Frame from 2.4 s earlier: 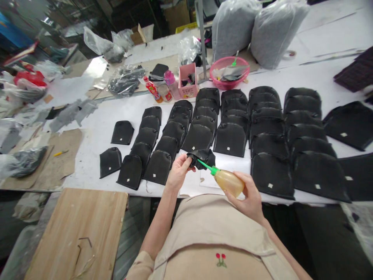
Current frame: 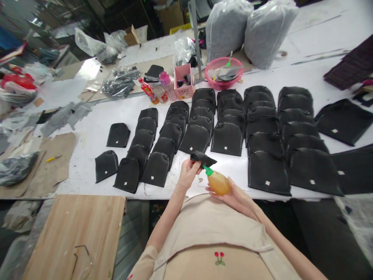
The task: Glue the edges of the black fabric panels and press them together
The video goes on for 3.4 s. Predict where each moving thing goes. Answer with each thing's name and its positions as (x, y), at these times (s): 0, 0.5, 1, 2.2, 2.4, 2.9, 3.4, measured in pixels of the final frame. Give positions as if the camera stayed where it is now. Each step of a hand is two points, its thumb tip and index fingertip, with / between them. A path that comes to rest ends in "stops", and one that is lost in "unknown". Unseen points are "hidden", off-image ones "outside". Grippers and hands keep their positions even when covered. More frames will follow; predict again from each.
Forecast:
amber glue bottle with green nozzle: (217, 181) (211, 181) (217, 192) (215, 183) stops
small black fabric panel: (203, 159) (205, 160) (204, 160) (182, 155) (192, 162) (196, 163) (199, 163)
left hand: (203, 159)/(200, 164) (204, 160)/(203, 164) (202, 159)/(202, 164) (177, 153)/(176, 158) (190, 161)/(190, 166) (194, 162)/(192, 164) (196, 164)/(196, 165)
right hand: (227, 176)/(213, 178) (204, 185)/(207, 178) (217, 191)/(205, 189) (210, 184)/(214, 179) (209, 182)/(213, 178) (210, 184)/(214, 180) (210, 184)/(214, 182)

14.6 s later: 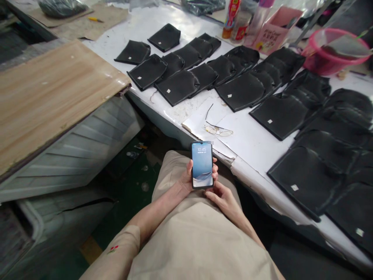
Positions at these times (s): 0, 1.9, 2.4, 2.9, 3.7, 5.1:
left hand: (194, 158)/(214, 161) (204, 159)/(220, 167) (201, 156)/(218, 160) (201, 157)/(219, 164) (200, 154)/(217, 162) (194, 159)/(215, 161)
right hand: (204, 191)/(206, 191) (206, 179)/(204, 171) (214, 178)/(212, 170) (207, 182)/(206, 174) (209, 181)/(210, 173) (210, 182)/(210, 175)

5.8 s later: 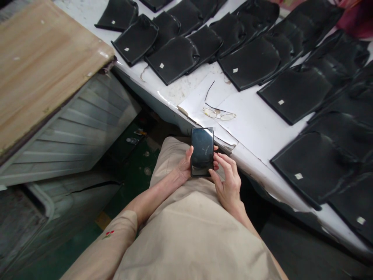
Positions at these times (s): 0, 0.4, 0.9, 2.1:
right hand: (212, 169)/(215, 156) (212, 169)/(214, 155) (214, 156)/(214, 145) (225, 154)/(226, 144)

